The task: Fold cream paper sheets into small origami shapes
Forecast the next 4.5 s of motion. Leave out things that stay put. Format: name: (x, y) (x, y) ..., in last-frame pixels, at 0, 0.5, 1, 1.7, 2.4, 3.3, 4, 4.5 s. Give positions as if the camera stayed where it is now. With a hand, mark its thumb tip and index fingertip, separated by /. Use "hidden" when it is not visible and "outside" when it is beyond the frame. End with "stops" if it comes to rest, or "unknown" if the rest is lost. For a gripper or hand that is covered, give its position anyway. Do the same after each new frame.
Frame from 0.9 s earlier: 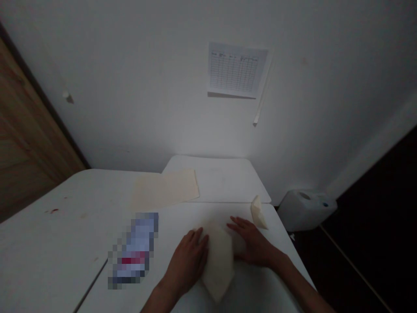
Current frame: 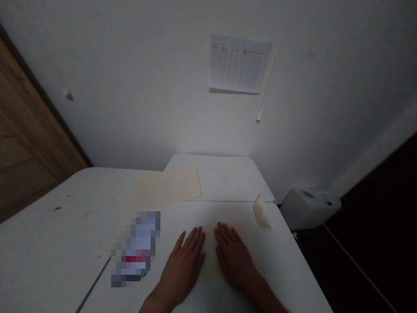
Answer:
cream paper sheet: (214, 248) (217, 247) (219, 249) (218, 248) (219, 249) (221, 249) (228, 259) (225, 239)
left hand: (202, 254)/(208, 235) (203, 256)/(207, 235) (203, 255)/(207, 234) (203, 256)/(207, 235) (203, 255)/(207, 234) (202, 255)/(207, 234) (202, 254)/(200, 233) (203, 228)/(200, 223)
right hand: (218, 247)/(214, 230) (209, 251)/(208, 230) (221, 246)/(223, 224) (227, 242)/(228, 223) (243, 263)/(245, 240) (240, 241)/(237, 224) (227, 238)/(225, 233) (233, 219)/(231, 224)

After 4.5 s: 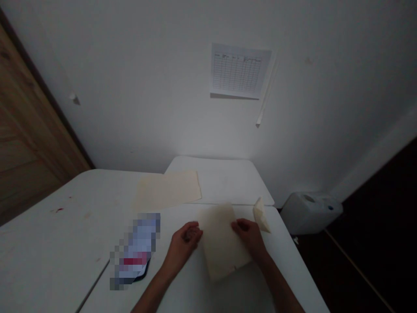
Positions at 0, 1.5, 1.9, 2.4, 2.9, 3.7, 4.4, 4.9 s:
cream paper sheet: (224, 243) (215, 232) (218, 258) (219, 231) (214, 229) (213, 225) (208, 227) (206, 227)
left hand: (202, 231)/(200, 226) (201, 221)/(200, 222) (204, 224)/(204, 213) (202, 218)/(202, 220) (199, 219)/(194, 226) (193, 215)/(191, 219) (198, 216)/(199, 225) (198, 216)/(201, 221)
right hand: (233, 223)/(231, 227) (229, 223)/(228, 223) (228, 236)/(226, 237) (237, 222)/(231, 216) (231, 223)/(231, 217) (232, 221)/(240, 214) (225, 234)/(218, 223) (218, 239)/(209, 235)

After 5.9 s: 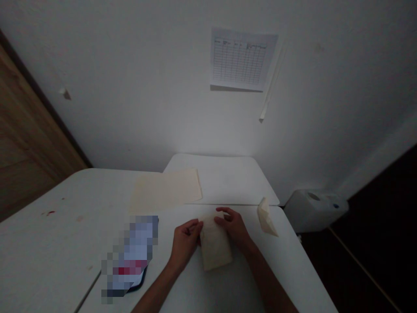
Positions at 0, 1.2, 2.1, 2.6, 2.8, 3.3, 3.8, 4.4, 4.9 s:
cream paper sheet: (215, 243) (216, 239) (215, 243) (211, 250) (212, 251) (214, 253) (214, 251) (214, 244) (214, 244)
left hand: (205, 223)/(205, 229) (207, 216)/(205, 214) (207, 217)/(207, 219) (209, 220)/(209, 219) (210, 221)/(210, 221) (210, 221)/(210, 222) (209, 221)/(210, 222) (206, 218)/(206, 218) (205, 218)/(205, 218)
right hand: (215, 218)/(216, 211) (216, 217)/(218, 211) (219, 221)/(222, 216) (220, 227)/(226, 225) (221, 225)/(228, 226) (220, 226)/(227, 226) (217, 225)/(220, 224) (222, 218)/(223, 217) (223, 217)/(225, 217)

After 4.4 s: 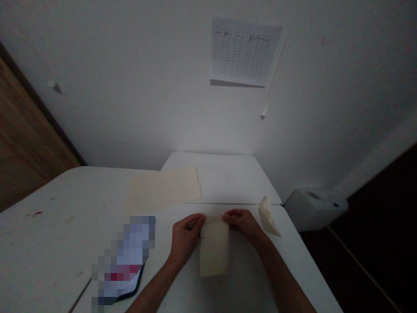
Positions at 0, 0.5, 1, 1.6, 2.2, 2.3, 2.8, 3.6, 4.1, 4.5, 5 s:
right hand: (223, 218)/(224, 217) (224, 217)/(226, 217) (225, 214)/(223, 216) (224, 214)/(224, 217) (224, 215)/(223, 217) (224, 215)/(223, 217) (224, 215)/(222, 217) (223, 216)/(222, 218) (223, 218)/(222, 218) (224, 229)/(210, 225) (223, 228)/(211, 224)

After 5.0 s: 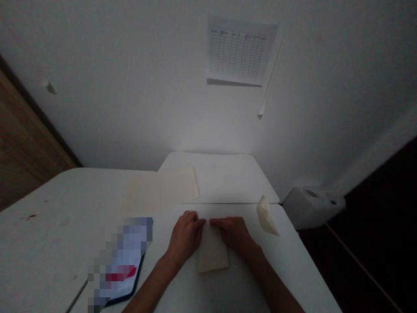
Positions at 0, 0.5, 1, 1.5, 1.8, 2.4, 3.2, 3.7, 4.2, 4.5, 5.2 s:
right hand: (222, 227)/(209, 224) (221, 220)/(219, 219) (224, 219)/(222, 220) (222, 219)/(223, 216) (223, 220)/(226, 216) (224, 222)/(226, 218) (227, 235)/(225, 221) (229, 244)/(225, 223) (229, 251)/(224, 222) (231, 257)/(223, 221) (234, 274)/(224, 220)

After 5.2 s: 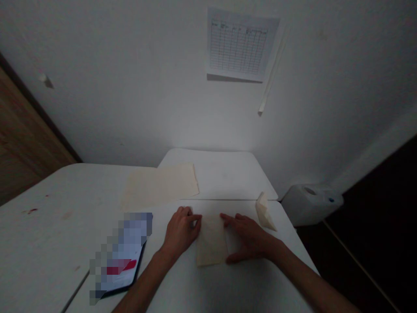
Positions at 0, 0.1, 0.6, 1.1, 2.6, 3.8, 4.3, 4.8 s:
cream paper sheet: (212, 240) (211, 240) (216, 241) (219, 237) (216, 232) (220, 234) (222, 230) (219, 229)
left hand: (199, 220)/(203, 219) (199, 220)/(202, 218) (213, 239)/(221, 225) (205, 244)/(214, 229) (208, 241)/(211, 227) (207, 242)/(211, 228) (212, 248)/(209, 227) (208, 240)/(208, 234)
right hand: (232, 268)/(222, 215) (231, 267)/(222, 215) (229, 268)/(222, 216) (232, 227)/(225, 220) (223, 239)/(222, 219) (235, 254)/(232, 231) (243, 244)/(240, 225) (236, 241)/(230, 228)

